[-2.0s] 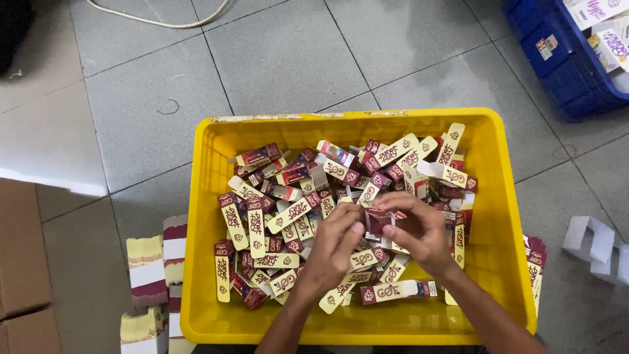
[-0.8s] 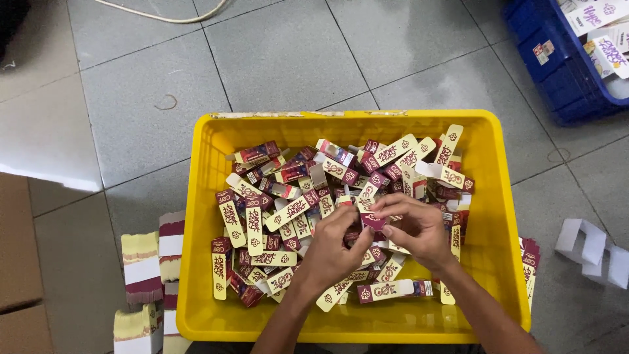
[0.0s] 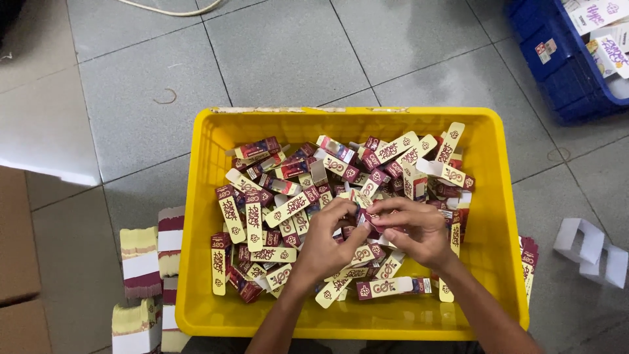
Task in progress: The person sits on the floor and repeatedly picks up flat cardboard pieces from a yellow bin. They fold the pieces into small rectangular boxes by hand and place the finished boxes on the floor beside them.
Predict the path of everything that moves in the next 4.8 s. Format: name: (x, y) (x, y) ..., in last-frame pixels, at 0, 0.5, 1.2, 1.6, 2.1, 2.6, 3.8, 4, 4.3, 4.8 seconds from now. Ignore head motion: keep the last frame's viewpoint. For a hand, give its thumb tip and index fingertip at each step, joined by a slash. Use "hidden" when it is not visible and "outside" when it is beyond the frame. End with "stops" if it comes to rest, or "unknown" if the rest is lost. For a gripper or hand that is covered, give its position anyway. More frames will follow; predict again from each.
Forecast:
maroon and cream carton: (366, 218) (365, 219) (363, 209) (358, 211) (352, 213) (352, 215) (381, 195) (361, 210) stops
left hand: (368, 227)/(362, 224) (373, 228)/(362, 236) (367, 225)/(362, 223) (366, 229)/(362, 222) (364, 222)/(363, 232) (362, 222)/(357, 237) (331, 206)/(337, 199) (308, 200)/(311, 195) (323, 207)/(325, 201) (339, 212)/(343, 209)
right hand: (385, 233)/(375, 223) (379, 228)/(375, 222) (381, 218)/(380, 202) (384, 219)/(379, 210) (377, 220)/(376, 221) (377, 218)/(377, 221) (390, 200)/(392, 192) (431, 182)/(429, 176) (599, 255)/(599, 250) (529, 287)/(543, 285)

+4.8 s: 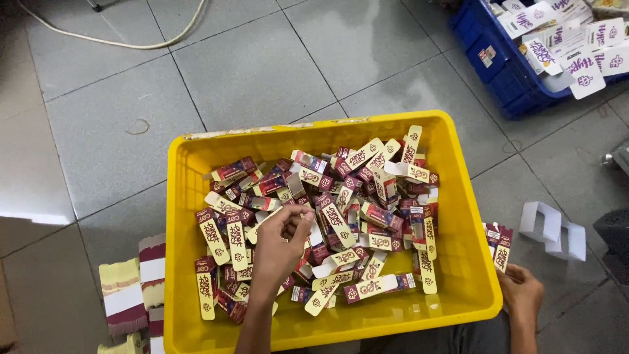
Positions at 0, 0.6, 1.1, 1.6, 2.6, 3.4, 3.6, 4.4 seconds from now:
maroon and cream carton: (499, 248) (468, 200) (321, 222) (318, 224) (320, 214) (339, 209) (348, 215) (345, 246)
left hand: (312, 220)/(316, 217) (365, 254)/(375, 239) (348, 226)/(309, 189) (340, 244)/(330, 223) (331, 229)/(317, 190) (330, 229)/(331, 231) (325, 222)/(335, 237) (327, 236)/(332, 260)
right hand: (497, 274)/(509, 271) (453, 229)/(449, 219) (334, 242)/(323, 221) (333, 244)/(324, 230) (331, 235)/(331, 210) (337, 231)/(351, 189) (335, 226)/(349, 201) (338, 276)/(326, 238)

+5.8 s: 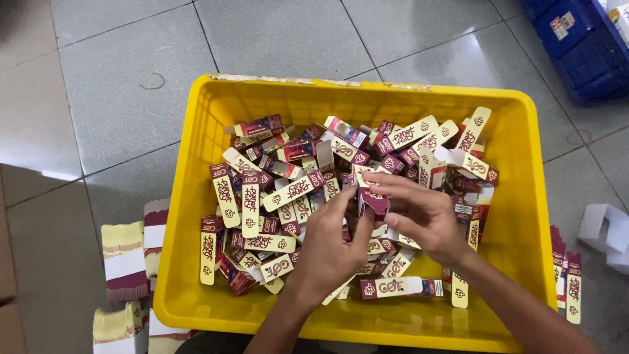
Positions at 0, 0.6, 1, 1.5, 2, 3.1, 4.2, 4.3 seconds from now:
maroon and cream carton: (371, 197) (375, 202) (372, 202) (372, 200) (367, 202) (369, 202) (373, 211) (373, 211)
left hand: (367, 218)/(358, 188) (375, 223)/(373, 212) (371, 220)/(367, 216) (374, 218)/(373, 214) (380, 216)/(361, 219) (370, 227)/(373, 222) (378, 232)/(374, 234) (376, 233)/(375, 233)
right hand: (386, 221)/(374, 191) (393, 218)/(384, 197) (403, 209)/(372, 197) (383, 226)/(371, 201) (389, 223)/(372, 202) (381, 230)/(374, 207) (375, 231)/(367, 215) (373, 232)/(365, 215)

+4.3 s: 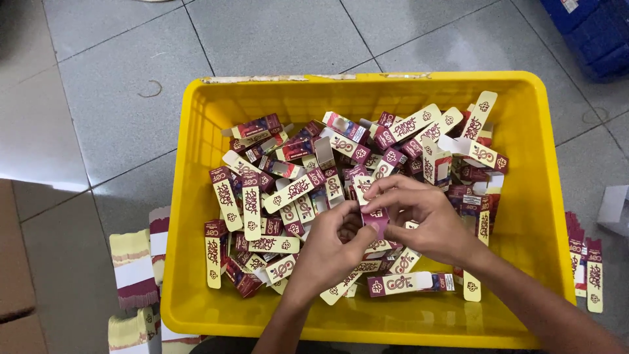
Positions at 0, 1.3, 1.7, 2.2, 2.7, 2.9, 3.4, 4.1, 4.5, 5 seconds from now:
maroon and cream carton: (372, 208) (365, 213) (364, 215) (363, 213) (370, 210) (366, 203) (371, 203) (377, 191) (366, 196) (366, 196)
left hand: (376, 231)/(375, 231) (373, 223)/(378, 227) (375, 228)/(382, 226) (371, 224)/(378, 226) (375, 225)/(374, 228) (372, 213)/(380, 216) (378, 216)/(363, 199) (369, 220)/(371, 194) (329, 206)/(348, 226) (342, 211)/(354, 196)
right hand: (373, 230)/(365, 213) (399, 225)/(396, 216) (400, 217)/(405, 218) (394, 233)/(390, 223) (384, 233)/(388, 221) (383, 224)/(389, 212) (388, 219)/(400, 195) (401, 197)/(410, 161) (606, 224)/(620, 207) (587, 257)/(602, 260)

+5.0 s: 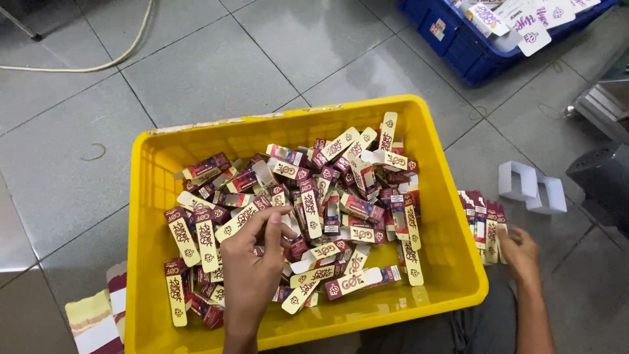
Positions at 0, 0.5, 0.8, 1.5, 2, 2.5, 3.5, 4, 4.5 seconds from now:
maroon and cream carton: (501, 234) (508, 236) (516, 239) (261, 204) (289, 184) (309, 192) (297, 189) stops
left hand: (282, 221)/(291, 207) (275, 219)/(282, 206) (264, 214)/(272, 198) (274, 201)/(297, 215) (311, 204)/(313, 201) (290, 201)/(304, 201) (321, 220)/(314, 202) (319, 219)/(315, 214) (322, 217)/(313, 220)
right hand: (499, 230)/(512, 231) (498, 244)/(526, 243) (512, 250)/(528, 251) (305, 244)/(295, 216) (309, 232)/(309, 204) (322, 215)/(316, 189) (328, 229)/(307, 193) (332, 222)/(312, 194) (329, 225)/(313, 203)

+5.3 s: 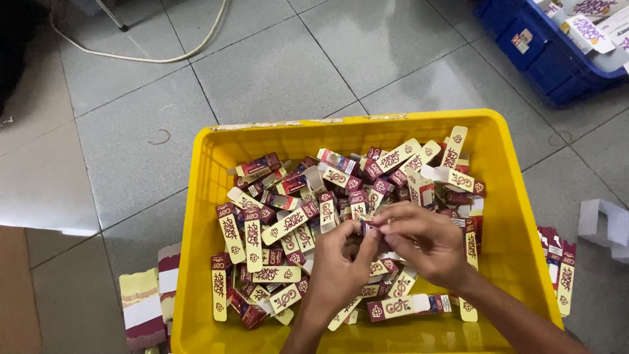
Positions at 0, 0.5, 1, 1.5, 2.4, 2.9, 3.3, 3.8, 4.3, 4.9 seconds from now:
maroon and cream carton: (374, 228) (379, 229) (371, 229) (376, 227) (365, 237) (361, 232) (362, 234) (364, 237) (367, 244) (364, 239)
left hand: (378, 236)/(378, 246) (384, 247)/(380, 237) (382, 247)/(362, 226) (373, 240)/(368, 223) (378, 251)/(379, 255) (369, 240)/(373, 248) (371, 242)/(376, 249) (377, 247)/(377, 253) (385, 256)/(388, 260) (373, 247)/(381, 252)
right hand: (389, 245)/(384, 238) (391, 244)/(386, 205) (392, 234)/(387, 224) (397, 228)/(393, 219) (394, 246)/(392, 240) (383, 253)/(383, 237) (384, 252)/(385, 241) (394, 246)/(391, 240) (394, 253)/(400, 252) (383, 260)/(389, 242)

